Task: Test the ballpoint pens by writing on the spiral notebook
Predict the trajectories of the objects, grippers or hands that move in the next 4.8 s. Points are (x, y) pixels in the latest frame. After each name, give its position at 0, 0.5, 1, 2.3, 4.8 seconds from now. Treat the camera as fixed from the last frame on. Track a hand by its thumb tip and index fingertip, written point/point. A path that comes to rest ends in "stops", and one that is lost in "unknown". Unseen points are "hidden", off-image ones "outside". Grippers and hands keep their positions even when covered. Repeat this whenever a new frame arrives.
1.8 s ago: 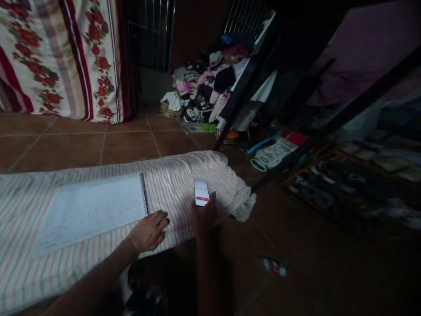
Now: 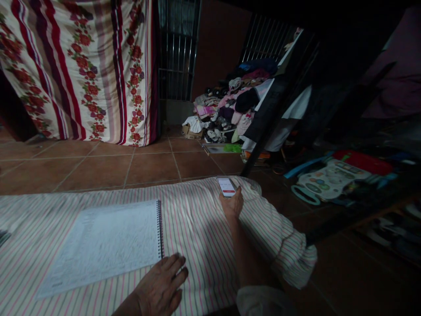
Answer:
bunch of ballpoint pens: (3, 237) (3, 237) (3, 237) (3, 237) (68, 232)
right hand: (222, 193)/(240, 186) (222, 196)/(239, 188) (222, 196)/(239, 189) outside (18, 257)/(37, 238)

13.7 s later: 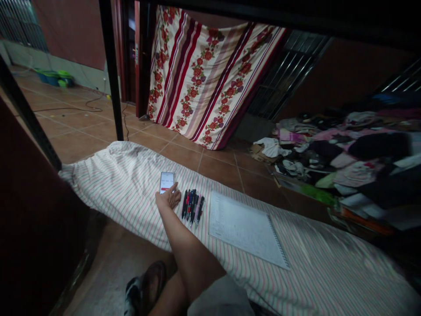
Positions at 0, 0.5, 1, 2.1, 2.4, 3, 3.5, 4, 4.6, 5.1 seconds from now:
bunch of ballpoint pens: (192, 207) (192, 207) (195, 203) (200, 205) (201, 206) (203, 206) (206, 210) stops
black ballpoint pen: hidden hidden hidden (214, 213) (213, 210) (212, 210) (214, 212) (209, 199) (226, 214) (232, 220)
small metal pen tip cone: hidden hidden hidden hidden hidden hidden hidden hidden (233, 230) (250, 229)

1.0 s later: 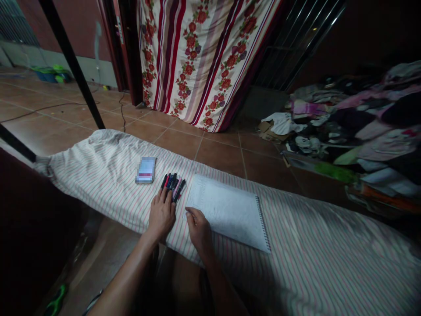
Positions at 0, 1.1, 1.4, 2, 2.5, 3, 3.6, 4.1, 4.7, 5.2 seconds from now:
black ballpoint pen: hidden (190, 197) (189, 194) (188, 193) (189, 196) (182, 182) (196, 196) (202, 203) (213, 210) (216, 212)
small metal pen tip cone: hidden hidden hidden hidden hidden hidden (202, 213) (222, 212) hidden hidden
left hand: (173, 203)/(172, 192) (178, 207)/(181, 194) (182, 206)/(184, 194) (184, 202)/(183, 197) (184, 200)/(182, 198) (181, 191)/(177, 186) (199, 200)/(199, 193) (209, 208)/(205, 203) (222, 216)/(217, 209) (228, 216)/(222, 210)
right hand: (190, 215)/(184, 209) (194, 225)/(187, 218) (197, 226)/(190, 218) (205, 228)/(197, 221) (209, 227)/(202, 220) (212, 225)/(205, 219) (217, 221)/(211, 214) (221, 217)/(218, 212) (237, 214)/(230, 212) (241, 214)/(235, 215)

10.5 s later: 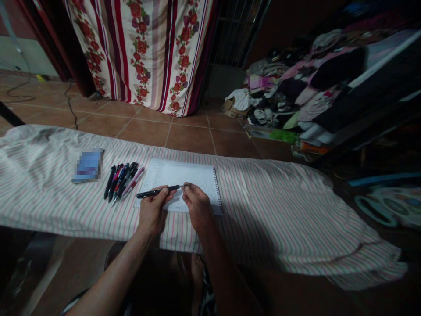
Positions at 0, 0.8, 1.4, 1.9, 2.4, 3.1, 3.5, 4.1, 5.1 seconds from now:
small metal pen tip cone: (182, 187) (187, 186) (188, 185) (188, 186) (193, 186) (199, 186) (203, 187) stops

